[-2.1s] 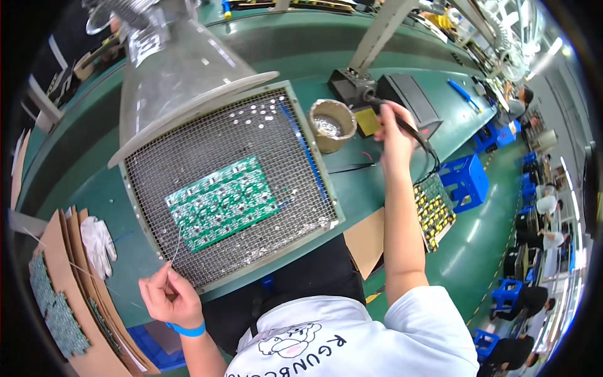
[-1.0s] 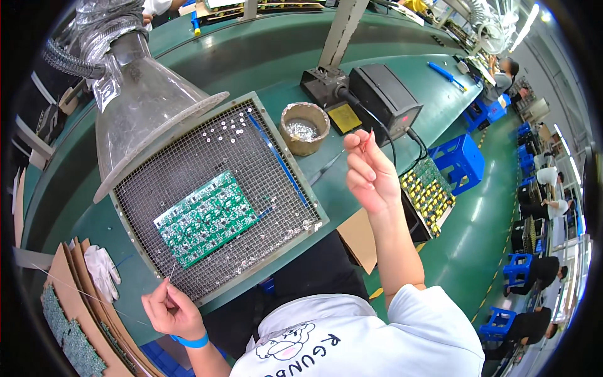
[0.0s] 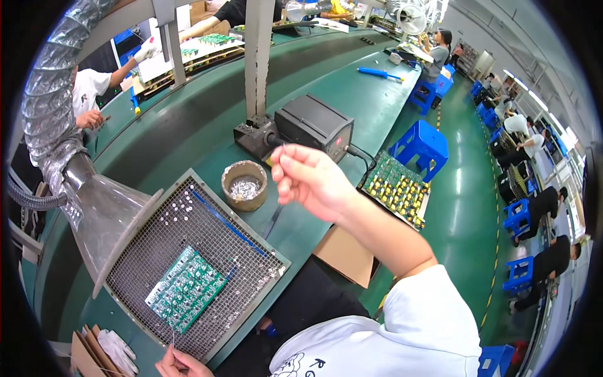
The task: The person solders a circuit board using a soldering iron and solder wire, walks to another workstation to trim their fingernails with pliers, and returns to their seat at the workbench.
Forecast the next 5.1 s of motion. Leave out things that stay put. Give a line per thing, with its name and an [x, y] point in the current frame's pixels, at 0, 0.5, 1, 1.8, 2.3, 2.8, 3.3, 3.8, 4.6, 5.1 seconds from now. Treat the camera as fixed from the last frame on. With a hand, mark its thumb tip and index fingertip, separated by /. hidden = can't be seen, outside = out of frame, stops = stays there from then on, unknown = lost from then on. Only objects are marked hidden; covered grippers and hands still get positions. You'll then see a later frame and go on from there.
thin solder wire: [172, 343] [177, 343] [182, 344] [178, 342] [174, 338] [192, 347] [208, 350] [191, 358] [186, 350] [186, 348]
left hand: [172, 350]/[174, 351] [179, 350]/[178, 350] [181, 349]/[181, 348] [179, 350]/[179, 347] [176, 344]/[172, 343] [195, 350]/[187, 351] [208, 355]/[198, 354] [191, 366]/[189, 359] [188, 354]/[182, 354] [189, 353]/[181, 352]
right hand: [283, 155]/[272, 158] [165, 131]/[165, 136] [132, 121]/[132, 123] [193, 190]/[180, 192] outside [205, 357]/[188, 355] [215, 340]/[208, 337] [258, 336]/[255, 335] [297, 333]/[284, 334] [299, 316]/[288, 312]

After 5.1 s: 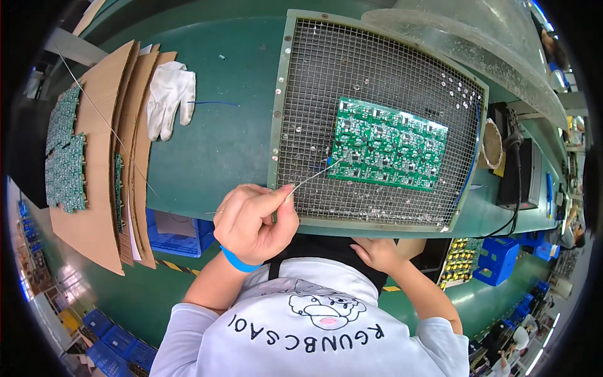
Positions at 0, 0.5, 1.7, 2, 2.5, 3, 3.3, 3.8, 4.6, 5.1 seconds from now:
thin solder wire: [296, 188] [300, 188] [289, 184] [291, 185] [353, 224] [392, 234] [382, 248] [300, 270] [215, 282] [215, 282]
left hand: [286, 192]/[288, 187] [286, 195]/[293, 181] [276, 194]/[281, 179] [277, 197]/[282, 182] [358, 248]/[367, 236] [393, 257]/[404, 247] [385, 264]/[394, 260] [247, 291]/[252, 288] [212, 171]/[225, 153] [215, 191]/[213, 177]
right hand: [357, 248]/[355, 234] [357, 254]/[364, 251] [358, 255]/[366, 255] [361, 268]/[358, 267] [370, 271]/[413, 190] [424, 262]/[406, 177] [418, 274]/[408, 197] [454, 224]/[462, 222] [472, 207]/[479, 202] [464, 203]/[472, 200]

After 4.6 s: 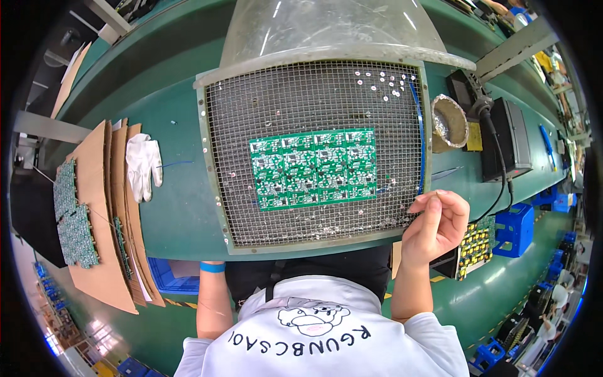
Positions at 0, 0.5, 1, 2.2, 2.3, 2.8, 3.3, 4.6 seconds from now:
left hand: [199, 216]/[208, 198] [208, 232]/[204, 220] [247, 216]/[241, 203] [384, 225]/[373, 226] [399, 237]/[390, 236] outside [453, 331]/[454, 326] [539, 277]/[537, 276]
right hand: [435, 199]/[442, 192] [425, 197]/[433, 191] [378, 204]/[396, 180] [366, 359]/[362, 358] [370, 369]/[368, 368] outside outside [520, 314]/[518, 314]

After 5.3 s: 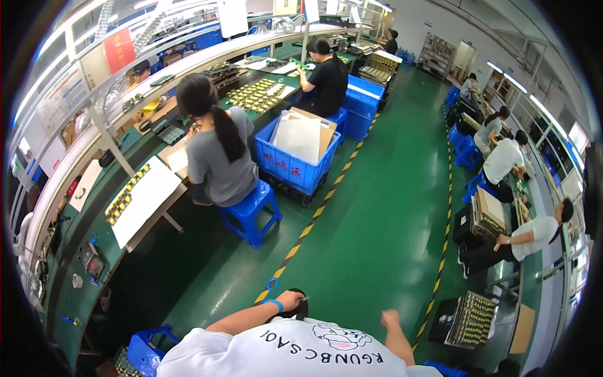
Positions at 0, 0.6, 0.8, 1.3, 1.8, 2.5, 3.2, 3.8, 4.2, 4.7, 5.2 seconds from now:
left hand: [299, 303]/[304, 300] [337, 173]/[338, 170] [342, 147]/[341, 145] [337, 120]/[332, 120] [319, 122]/[311, 123] [305, 127]/[298, 132] [300, 136]/[296, 141] stops
right hand: [383, 316]/[383, 318] [399, 262]/[400, 262] [409, 225]/[411, 228] [345, 102]/[345, 102] [308, 77]/[307, 79] [301, 80]/[299, 82] [301, 78]/[300, 79] [297, 75]/[297, 77] [298, 76]/[297, 78] [307, 67]/[307, 62] [298, 63]/[297, 62]

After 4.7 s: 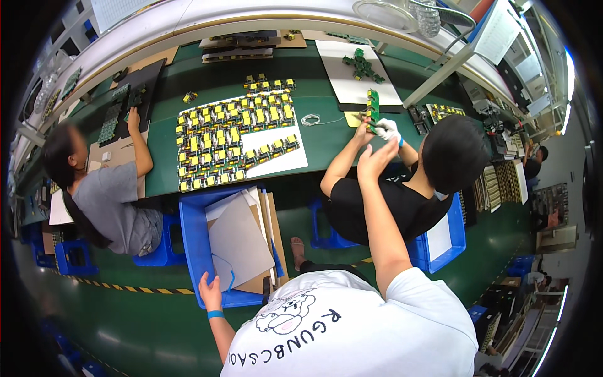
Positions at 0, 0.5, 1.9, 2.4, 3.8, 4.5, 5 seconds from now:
black and orange cutting pliers: [379, 127] [344, 121] [232, 294] [201, 309] [272, 342] stops
right hand: [374, 143]/[385, 136] [350, 126]/[351, 122] [252, 299]/[247, 296] [280, 284]/[273, 261] [313, 330]/[290, 260] [310, 335]/[278, 263] [310, 336]/[277, 263]

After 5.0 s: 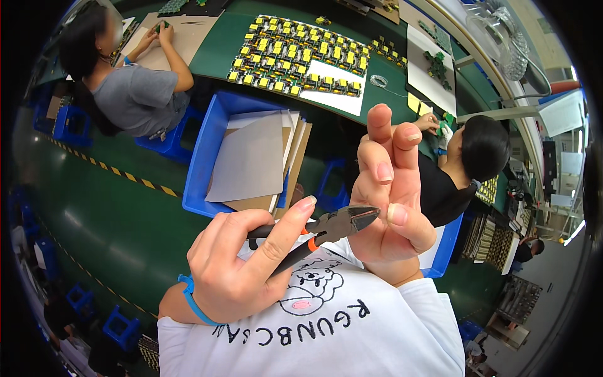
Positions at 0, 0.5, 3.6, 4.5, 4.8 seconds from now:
left hand: [284, 242]/[305, 205] [280, 243]/[303, 208] [278, 251]/[300, 217] stops

